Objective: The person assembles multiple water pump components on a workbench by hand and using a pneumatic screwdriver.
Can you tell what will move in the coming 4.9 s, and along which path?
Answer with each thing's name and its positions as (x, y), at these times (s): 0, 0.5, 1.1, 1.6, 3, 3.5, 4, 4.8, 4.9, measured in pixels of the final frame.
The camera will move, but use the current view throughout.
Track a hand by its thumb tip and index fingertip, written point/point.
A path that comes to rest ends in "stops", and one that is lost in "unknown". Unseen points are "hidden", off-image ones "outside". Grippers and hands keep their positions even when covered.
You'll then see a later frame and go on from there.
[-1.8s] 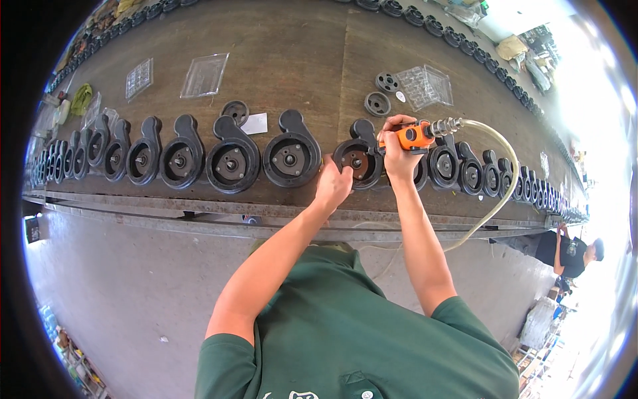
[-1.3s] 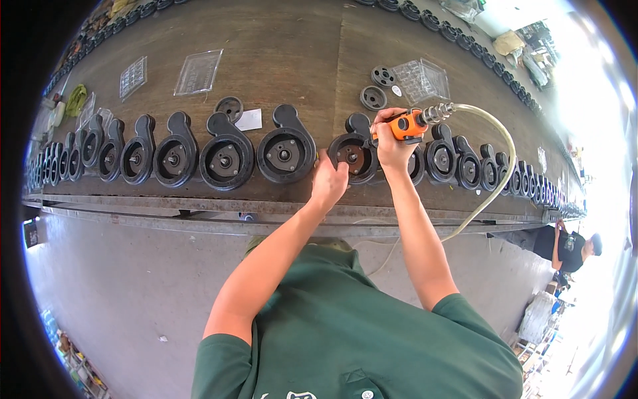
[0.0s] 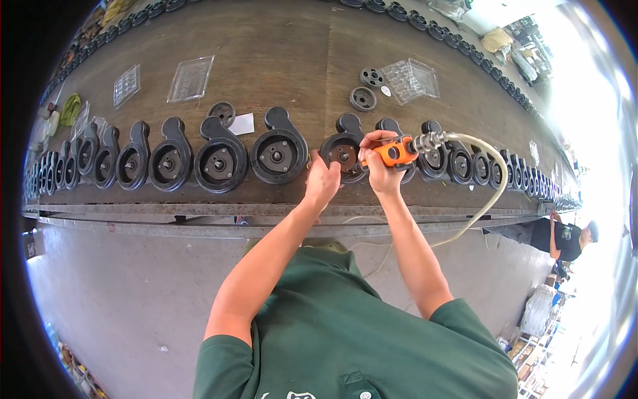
orange pneumatic screwdriver: (396, 153) (382, 125) (368, 129) (460, 194) (453, 152) (449, 137) (447, 135) (442, 132) (448, 140)
left hand: (336, 161)/(326, 152) (337, 162)/(323, 154) (338, 161)/(327, 157) (349, 193)/(350, 196) (383, 175)/(378, 154) stops
right hand: (367, 150)/(370, 137) (352, 125)/(354, 113) (340, 129)/(343, 115) (438, 174)/(450, 164) (431, 143)/(438, 134) (426, 130)/(433, 121) (424, 129)/(430, 122) (418, 129)/(422, 121) (423, 136)/(429, 127)

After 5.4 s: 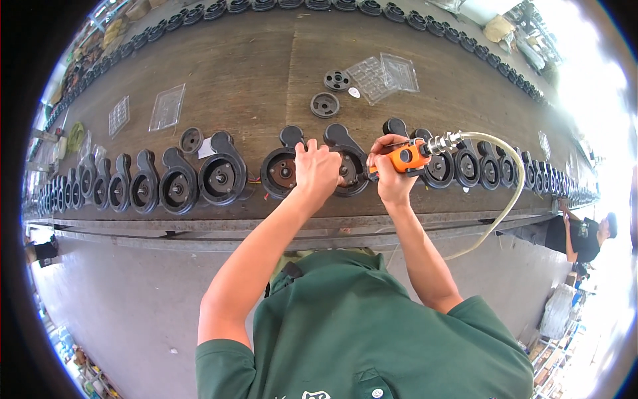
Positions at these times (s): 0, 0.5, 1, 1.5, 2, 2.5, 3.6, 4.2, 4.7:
orange pneumatic screwdriver: (409, 157) (406, 159) (403, 157) (395, 163) (396, 156) (382, 143) (361, 139) (401, 131) (399, 131)
left hand: (340, 182)/(333, 164) (341, 180)/(331, 165) (340, 181)/(331, 166) (340, 180)/(331, 166) (343, 178)/(338, 158) (341, 184)/(329, 182) (340, 175)/(330, 175) stops
right hand: (378, 156)/(381, 141) (376, 157)/(380, 143) (371, 156)/(376, 143) (362, 163)/(367, 151) (363, 157)/(369, 145) (351, 143)/(355, 131) (330, 146)/(332, 134) (372, 129)/(377, 119) (370, 130)/(374, 119)

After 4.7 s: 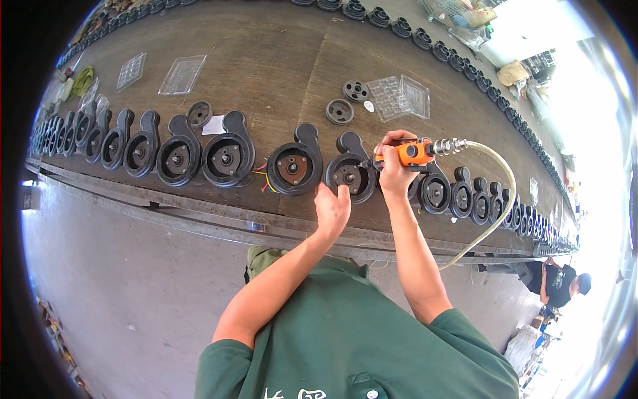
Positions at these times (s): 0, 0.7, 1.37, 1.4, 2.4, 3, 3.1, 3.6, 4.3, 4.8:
orange pneumatic screwdriver: (414, 152) (399, 144) (418, 150) (424, 158) (406, 187) (408, 181) (411, 173) (396, 157) (410, 177) (430, 239)
left hand: (338, 187)/(327, 179) (341, 187)/(332, 185) (341, 185)/(333, 181) (341, 185)/(333, 181) (342, 187)/(334, 180) (342, 184)/(333, 178) (342, 183)/(332, 178) (344, 185)/(333, 176) (344, 191)/(343, 177) (333, 184)/(328, 176)
right hand: (387, 145)/(393, 135) (371, 142)/(377, 136) (391, 146)/(399, 135) (394, 148)/(401, 137) (374, 182)/(381, 171) (379, 175)/(383, 159) (378, 166)/(382, 150) (365, 152)/(368, 143) (378, 161)/(389, 145) (416, 226)/(422, 222)

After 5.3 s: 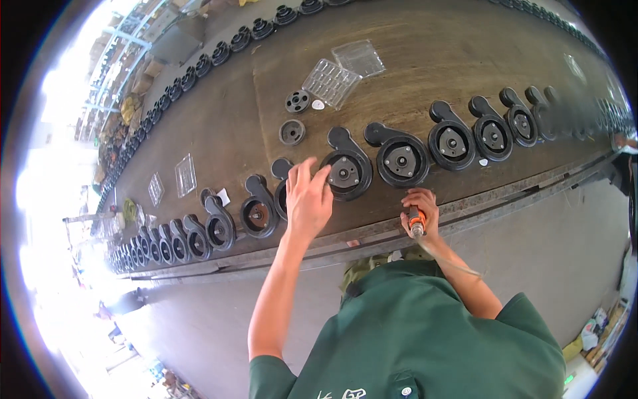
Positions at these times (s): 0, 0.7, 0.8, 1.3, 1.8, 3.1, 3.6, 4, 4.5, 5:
orange pneumatic screwdriver: (416, 219) (409, 211) (417, 209) (404, 159) (388, 152) (381, 124) (364, 123) (366, 129) (381, 135) (366, 128)
left hand: (326, 189)/(328, 172) (341, 187)/(341, 159) (342, 188)/(341, 159) (346, 187)/(343, 160) (351, 186)/(340, 172) (353, 183)/(340, 173) (354, 182)/(341, 173) (350, 182)/(339, 171) (348, 182)/(341, 163) (351, 185)/(357, 193)
right hand: (405, 213)/(409, 205) (397, 209)/(404, 195) (400, 207)/(406, 197) (360, 158)/(367, 141) (354, 154)/(357, 141) (349, 133)/(353, 122) (336, 135)/(337, 125) (339, 140)/(340, 129) (350, 145)/(353, 133) (335, 144)/(333, 132)

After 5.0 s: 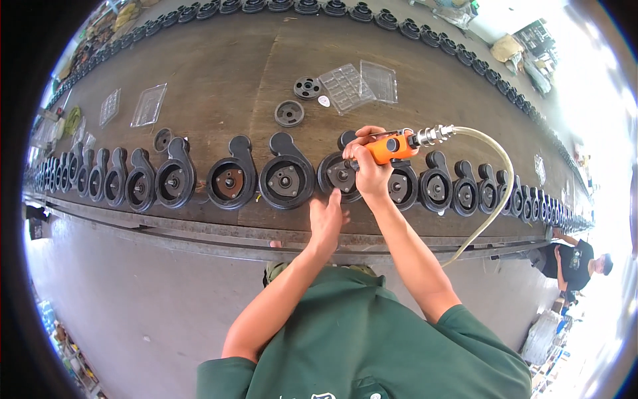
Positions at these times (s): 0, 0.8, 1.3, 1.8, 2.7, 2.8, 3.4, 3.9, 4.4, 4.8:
orange pneumatic screwdriver: (393, 147) (376, 142) (367, 144) (358, 141) (403, 168) (400, 166) (388, 174) (396, 157) (380, 144) (378, 133)
left hand: (337, 189)/(333, 199) (334, 178)/(324, 181) (334, 179)/(322, 178) (335, 180)/(323, 181) (337, 183)/(337, 177) stops
right hand: (356, 146)/(360, 135) (343, 147)/(346, 134) (332, 150)/(338, 138) (328, 150)/(331, 137) (367, 168)/(372, 155) (367, 167)/(371, 156) (356, 174)/(359, 162) (357, 157)/(360, 144) (344, 147)/(348, 134) (344, 139)/(351, 130)

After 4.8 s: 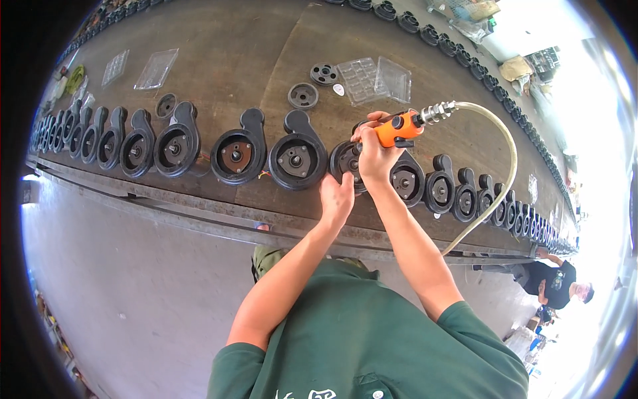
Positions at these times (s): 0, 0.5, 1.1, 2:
orange pneumatic screwdriver: (400, 128) (406, 130) (386, 138) (413, 172)
right hand: (364, 128)/(373, 120) (374, 122)/(382, 117) (349, 140)/(356, 130) (381, 165)/(387, 154)

